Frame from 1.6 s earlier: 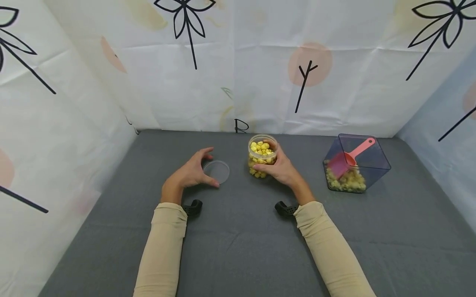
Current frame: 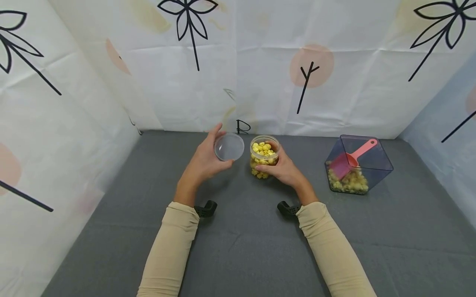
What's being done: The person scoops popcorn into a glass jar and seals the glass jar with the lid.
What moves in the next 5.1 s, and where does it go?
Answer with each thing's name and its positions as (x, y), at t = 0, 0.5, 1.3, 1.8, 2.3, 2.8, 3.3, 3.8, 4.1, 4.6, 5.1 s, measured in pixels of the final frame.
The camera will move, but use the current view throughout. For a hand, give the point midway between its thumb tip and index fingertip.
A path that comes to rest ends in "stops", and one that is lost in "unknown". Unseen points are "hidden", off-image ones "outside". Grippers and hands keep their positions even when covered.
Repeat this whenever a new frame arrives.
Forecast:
clear round plastic lid: (229, 147) (235, 150) (236, 149) (237, 145) (248, 137) (256, 136) (265, 142) (267, 144) stops
left hand: (226, 142) (233, 143) (234, 141) (236, 138) (250, 134) (259, 133) (270, 137) (273, 141) stops

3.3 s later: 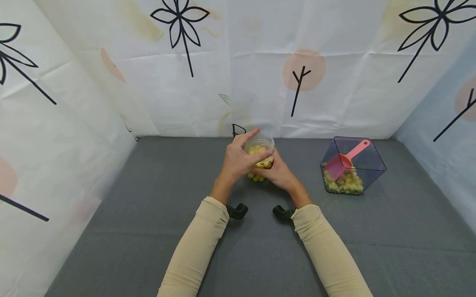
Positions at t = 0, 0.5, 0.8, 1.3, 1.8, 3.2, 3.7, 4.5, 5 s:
left hand: (265, 141) (268, 144) (268, 145) (269, 147) (269, 145) (258, 154) (263, 156) (262, 156) (266, 158)
right hand: (256, 155) (255, 155) (255, 154) (255, 155) (255, 155) (265, 141) (247, 143) (247, 146) (247, 147)

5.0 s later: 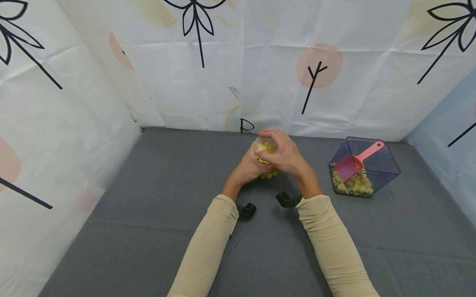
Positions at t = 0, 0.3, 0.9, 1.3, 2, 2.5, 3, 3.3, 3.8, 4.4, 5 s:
right hand: (257, 143) (256, 141) (262, 145) (262, 143) (264, 142) (264, 144) (264, 144) (265, 145) (267, 146) (268, 142) (267, 142)

